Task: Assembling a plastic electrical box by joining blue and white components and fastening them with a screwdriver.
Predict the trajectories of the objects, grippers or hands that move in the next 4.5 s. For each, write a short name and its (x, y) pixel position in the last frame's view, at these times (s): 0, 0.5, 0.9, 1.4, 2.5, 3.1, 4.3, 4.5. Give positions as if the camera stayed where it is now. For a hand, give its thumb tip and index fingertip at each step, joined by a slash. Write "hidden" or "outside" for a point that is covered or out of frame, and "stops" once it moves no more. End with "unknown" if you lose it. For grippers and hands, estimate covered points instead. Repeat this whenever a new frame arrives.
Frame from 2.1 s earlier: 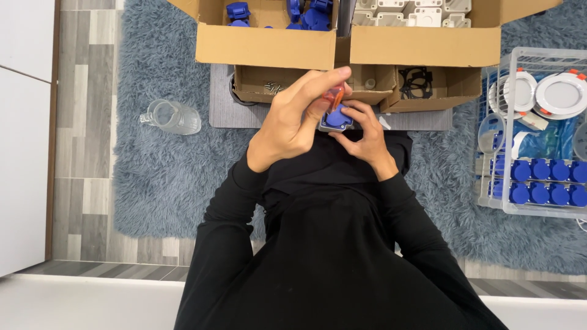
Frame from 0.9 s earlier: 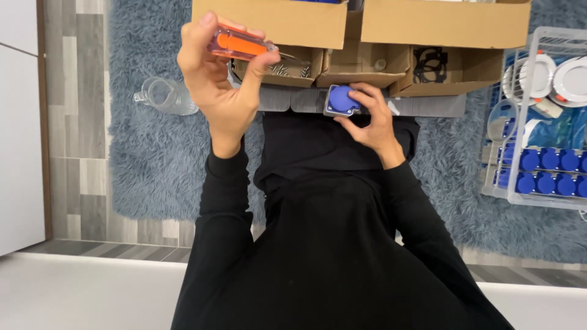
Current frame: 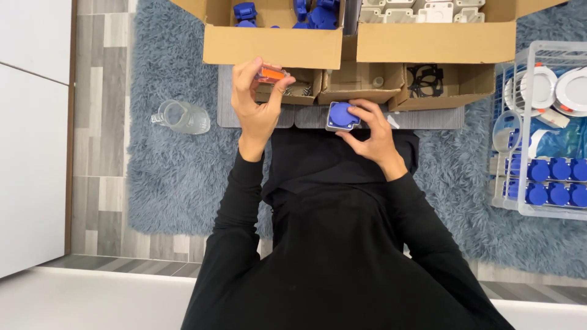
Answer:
orange-handled screwdriver: (275, 76) (274, 79) (272, 81) (251, 91) (270, 123) (272, 128) (270, 130) (250, 124)
small metal screw: hidden hidden hidden (305, 75) (350, 121) (355, 130) (355, 130) (342, 117)
left hand: (291, 78)/(262, 61) (290, 79)/(260, 61) (287, 82)/(253, 61) (263, 91)/(204, 88) (274, 125)/(210, 107) (275, 134)/(211, 111) (274, 135)/(207, 113) (253, 133)/(180, 113)
right hand: (339, 132)/(350, 109) (338, 133)/(350, 109) (337, 132)/(349, 109) (338, 135)/(350, 109) (348, 123)/(349, 114) (358, 133)/(360, 127) (349, 133)/(356, 119) (338, 131)/(346, 117)

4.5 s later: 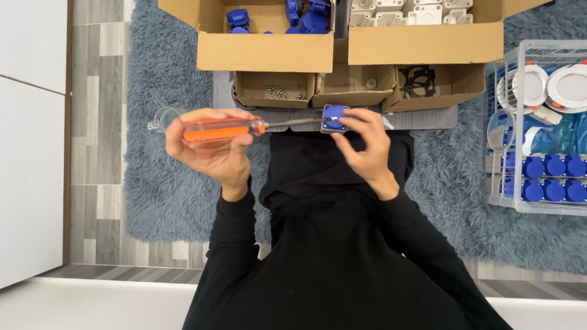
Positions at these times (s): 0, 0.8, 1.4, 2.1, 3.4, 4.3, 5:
orange-handled screwdriver: (243, 127) (258, 109) (279, 92) (300, 86) (314, 78) (323, 78) (324, 82)
small metal screw: (334, 118) (327, 112) (322, 107) hidden hidden hidden hidden
left hand: (247, 136)/(174, 118) (272, 111)/(210, 91) (300, 97)/(251, 71) (327, 105)/(294, 62) (331, 84)/(319, 47) (340, 88)/(329, 52) (335, 83)/(326, 48)
right hand: (332, 133)/(340, 118) (326, 131)/(332, 131) (335, 132)/(344, 140) stops

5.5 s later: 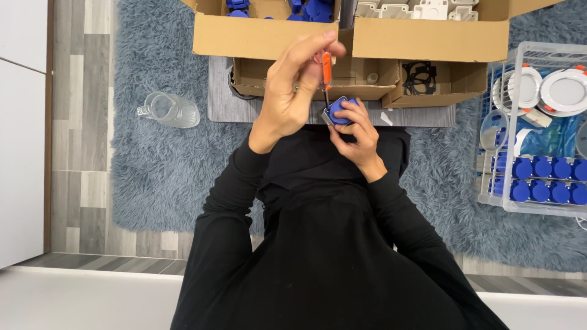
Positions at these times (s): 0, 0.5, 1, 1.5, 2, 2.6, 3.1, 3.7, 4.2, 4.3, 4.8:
left hand: (339, 71)/(331, 35) (336, 73)/(336, 38) (337, 73)/(335, 38) (332, 68)/(331, 32) (348, 83)/(338, 38) (337, 74)/(336, 42) (331, 71)/(335, 37) (331, 70)/(337, 38) (331, 71)/(339, 39) (338, 82)/(340, 41) (338, 82)/(334, 40)

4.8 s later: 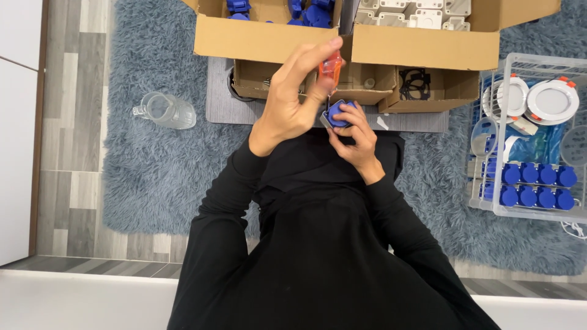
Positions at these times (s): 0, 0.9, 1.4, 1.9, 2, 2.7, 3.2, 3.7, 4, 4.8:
orange-handled screwdriver: (331, 73) (301, 84) (337, 182) (333, 177) (331, 177) (327, 147) stops
blue and white electrical box: (338, 115) (338, 115) (338, 114) (349, 132) (348, 140) (328, 163) (336, 161) (340, 162) (351, 164) (352, 162)
left hand: (340, 85)/(337, 44) (324, 106)/(301, 54) (335, 177)/(349, 179) (328, 174)/(343, 179) (326, 177)/(339, 180) (313, 161)/(326, 143) (333, 179)/(333, 147) (338, 177)/(337, 143) (346, 181)/(346, 145) (348, 180)/(349, 144)
right hand: (330, 129)/(340, 137) (330, 130)/(338, 136) (328, 128)/(349, 105) (341, 144)/(365, 115) (342, 153)/(365, 121) (326, 179)/(334, 144) (348, 163)/(344, 147) (343, 180)/(350, 142) (353, 170)/(356, 144) (358, 163)/(357, 139)

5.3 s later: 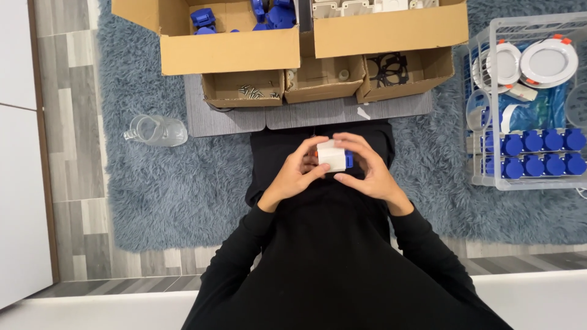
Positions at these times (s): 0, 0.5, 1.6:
blue and white electrical box: (334, 157) (333, 154) (390, 148)
left hand: (328, 168)/(327, 139) (332, 172)/(325, 135) (339, 170)/(342, 143)
right hand: (334, 177)/(336, 143) (335, 170)/(339, 137) (392, 162)/(400, 140)

